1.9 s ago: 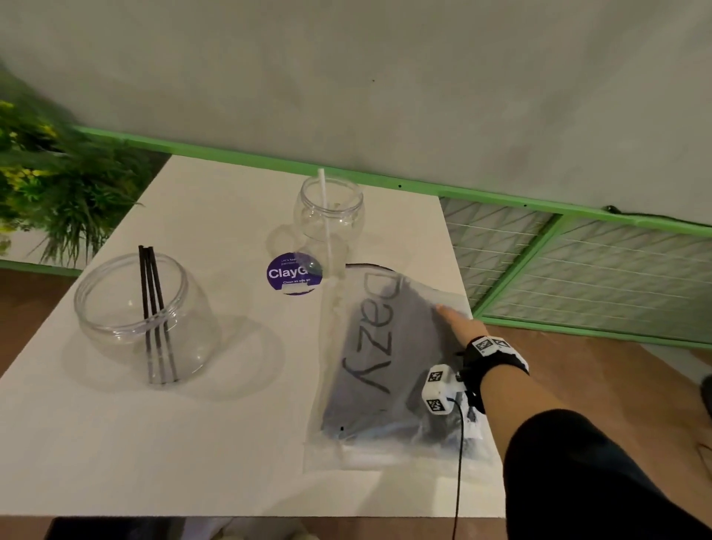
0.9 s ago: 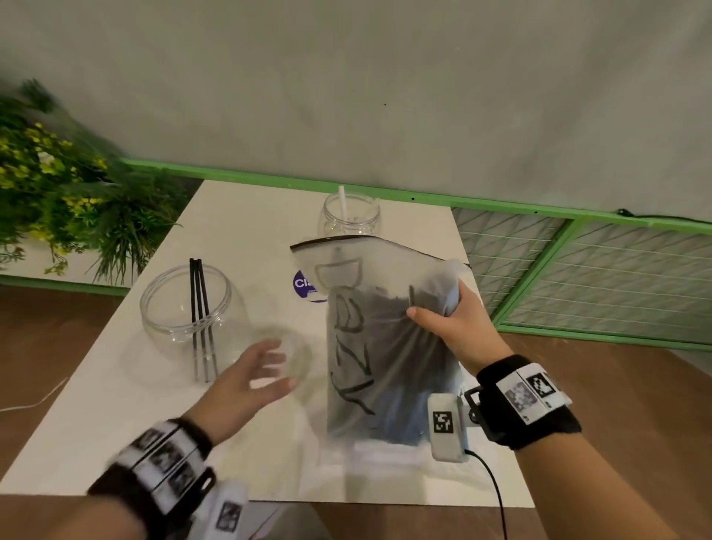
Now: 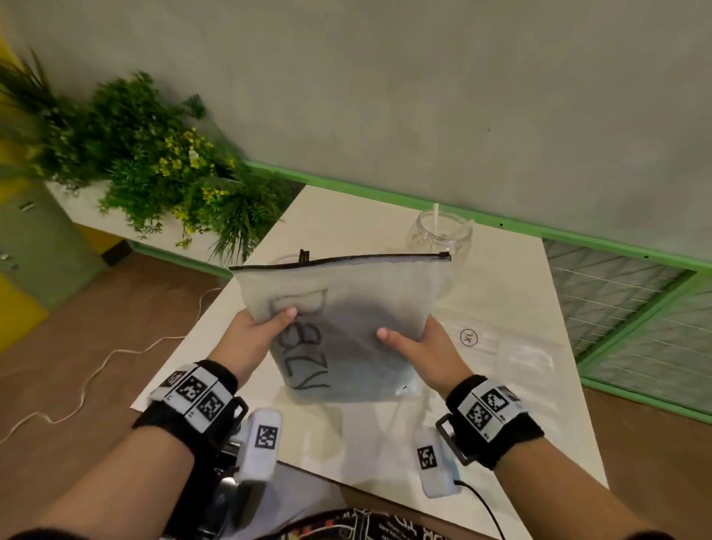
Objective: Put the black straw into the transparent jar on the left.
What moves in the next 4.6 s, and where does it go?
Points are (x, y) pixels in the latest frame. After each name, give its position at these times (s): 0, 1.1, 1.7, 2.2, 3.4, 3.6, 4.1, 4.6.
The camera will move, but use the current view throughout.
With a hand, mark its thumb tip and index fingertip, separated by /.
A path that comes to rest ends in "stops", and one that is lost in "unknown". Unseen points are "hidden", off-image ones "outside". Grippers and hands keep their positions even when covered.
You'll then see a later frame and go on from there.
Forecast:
frosted Dazy zip bag: (345, 328) (328, 334) (324, 318) (345, 321) (338, 321) (346, 325) (353, 327) (341, 345)
left hand: (295, 307)/(299, 297) (225, 272)/(231, 274) (217, 258)/(220, 252) (383, 246)/(384, 226) (215, 259)/(219, 253) (290, 276)/(279, 247) (314, 268)/(288, 286) (289, 287)/(309, 261)
right hand: (384, 329)/(387, 310) (391, 287)/(393, 282) (427, 236)/(419, 241) (415, 245)/(417, 246) (448, 241)/(451, 243) (443, 243)/(446, 244) (431, 232)/(431, 233) (356, 299)/(353, 277)

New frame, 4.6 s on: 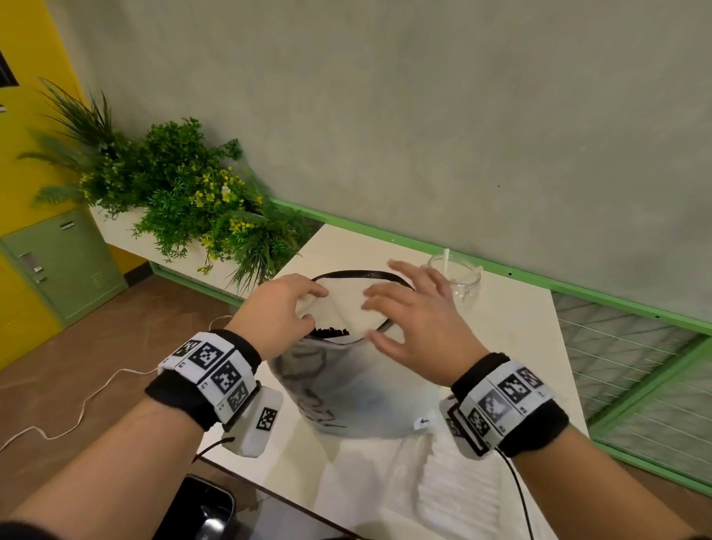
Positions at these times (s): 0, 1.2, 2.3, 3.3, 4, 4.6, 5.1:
frosted Dazy zip bag: (350, 373) (356, 387) (358, 409) (299, 396) (303, 404) (293, 401) (296, 392)
bundle of black straws: (329, 333) (342, 347) (360, 365) (314, 354) (323, 354) (305, 357) (311, 350)
left hand: (307, 314)/(327, 291) (331, 358)/(320, 279) (341, 348)/(336, 310) (271, 329)/(273, 323) (290, 408)/(299, 316) (279, 374)/(291, 341) (277, 357)/(286, 338)
right hand: (368, 329)/(366, 309) (407, 355)/(383, 336) (379, 406)/(376, 336) (330, 371)/(340, 357) (343, 362)/(345, 359) (306, 381)/(289, 323) (318, 365)/(335, 346)

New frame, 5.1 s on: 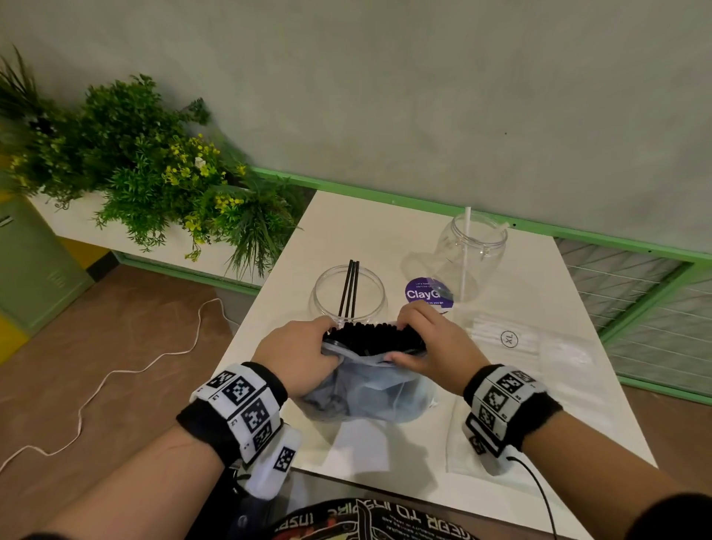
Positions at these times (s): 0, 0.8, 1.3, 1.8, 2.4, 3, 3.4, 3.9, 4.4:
frosted Dazy zip bag: (367, 384) (369, 381) (366, 380) (366, 384) (355, 386) (372, 379) (383, 384) (371, 389) (364, 390)
bundle of black straws: (373, 338) (382, 332) (372, 330) (360, 331) (348, 333) (369, 326) (383, 330) (374, 340) (371, 348)
left hand: (339, 351)/(339, 328) (340, 362)/(330, 326) (313, 344)/(321, 329) (330, 354)/(315, 364) (328, 352)/(336, 313) (335, 345)/(344, 314) (350, 346)/(366, 312) (339, 343)/(351, 316) (341, 316)/(351, 314)
right hand: (387, 354)/(398, 331) (399, 338)/(399, 317) (397, 338)/(399, 319) (396, 336)/(398, 317) (352, 352)/(357, 305) (409, 320)/(400, 302) (387, 319)/(395, 302) (374, 331)/(374, 309) (358, 350)/(359, 334)

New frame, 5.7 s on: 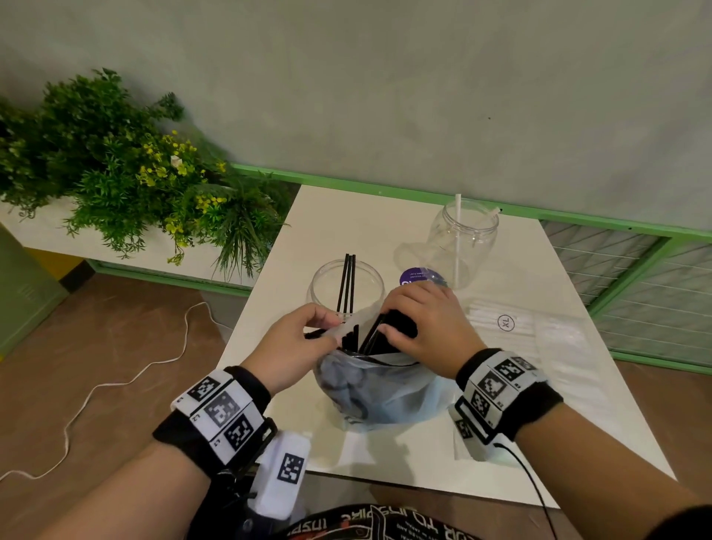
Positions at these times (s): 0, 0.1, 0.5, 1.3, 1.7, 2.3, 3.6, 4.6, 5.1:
frosted Dazy zip bag: (376, 384) (378, 388) (377, 396) (378, 394) (380, 396) (396, 395) (386, 386) (386, 391) (404, 380)
bundle of black straws: (387, 333) (388, 335) (371, 340) (385, 342) (384, 342) (402, 330) (401, 322) (409, 317) (415, 322)
left hand: (336, 333)/(340, 324) (341, 338)/(340, 322) (353, 340)/(355, 307) (342, 349)/(355, 334) (359, 345)/(362, 322) (379, 399)/(362, 338) (359, 367)/(356, 349) (371, 357)/(375, 339) (365, 348)/(369, 337)
right hand: (382, 327)/(384, 316) (381, 332)/(381, 315) (349, 351)/(341, 320) (373, 336)/(372, 326) (366, 342)/(366, 327) (392, 341)/(394, 312) (405, 368)/(405, 346) (383, 364)/(393, 359) (449, 324)/(443, 293)

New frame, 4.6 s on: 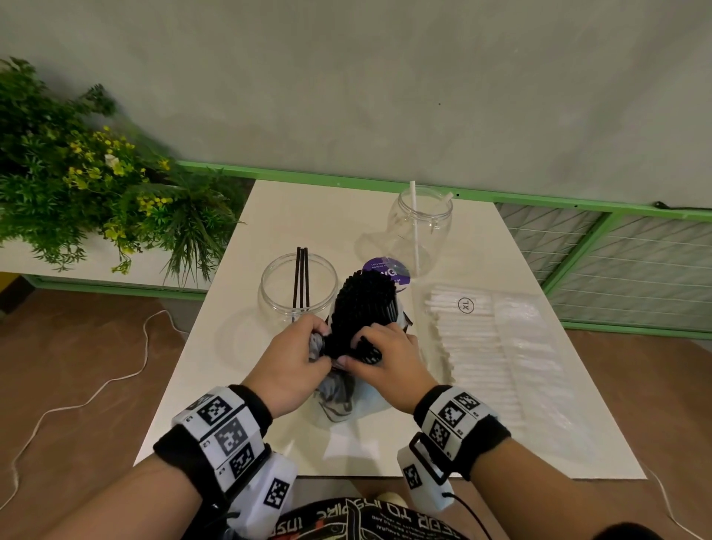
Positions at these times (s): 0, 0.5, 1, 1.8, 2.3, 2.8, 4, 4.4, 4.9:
frosted Dazy zip bag: (345, 386) (361, 374) (355, 380) (360, 377) (340, 378) (363, 372) (370, 378) (365, 380) (360, 387)
bundle of black straws: (364, 310) (371, 313) (367, 313) (368, 314) (380, 303) (376, 304) (377, 306) (380, 313) (368, 322)
left hand: (327, 353)/(330, 334) (320, 345)/(322, 334) (327, 343)/(337, 329) (327, 344)/(335, 332) (340, 334)/(340, 341) (324, 335)/(331, 336) (330, 339)/(349, 307) (319, 350)/(338, 328) (320, 358)/(343, 337)
right hand: (340, 360)/(352, 353) (404, 312)/(397, 282) (368, 319)/(373, 288) (391, 307)/(384, 288) (342, 336)/(349, 329) (391, 302)/(403, 260) (377, 303)/(394, 282) (400, 309)/(421, 282) (352, 325)/(365, 294)

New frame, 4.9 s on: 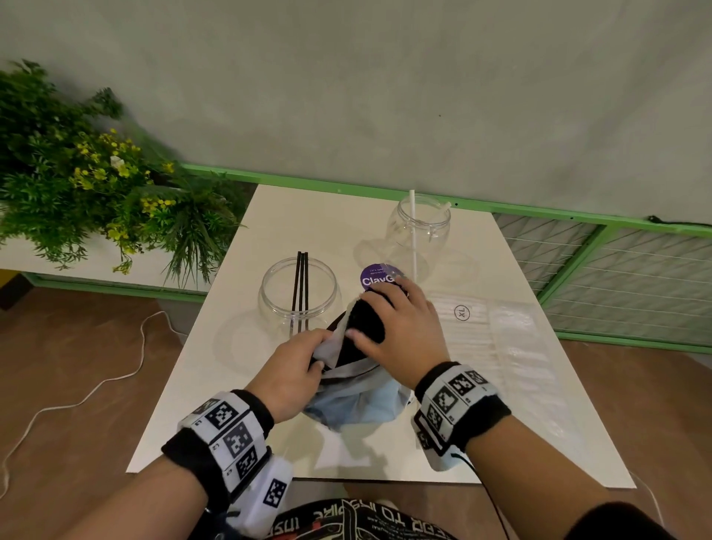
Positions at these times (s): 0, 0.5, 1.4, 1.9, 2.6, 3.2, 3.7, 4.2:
frosted Dazy zip bag: (356, 390) (359, 387) (340, 388) (341, 382) (354, 382) (350, 387) (365, 384) (366, 381)
bundle of black straws: (365, 326) (361, 327) (373, 318) (368, 320) (368, 316) (371, 312) (371, 320) (373, 321)
left hand: (317, 361)/(341, 341) (322, 359)/(325, 338) (308, 390)/(318, 388) (320, 377)/(323, 369) (335, 368)/(329, 352) (333, 363)/(345, 332) (332, 357)/(338, 343) (334, 357)/(341, 340)
right hand: (350, 329)/(364, 299) (372, 304)/(369, 284) (355, 402)/(354, 363) (362, 381)/(359, 381) (369, 365)/(374, 337) (348, 364)/(352, 341) (396, 321)/(403, 286) (408, 305)/(399, 276)

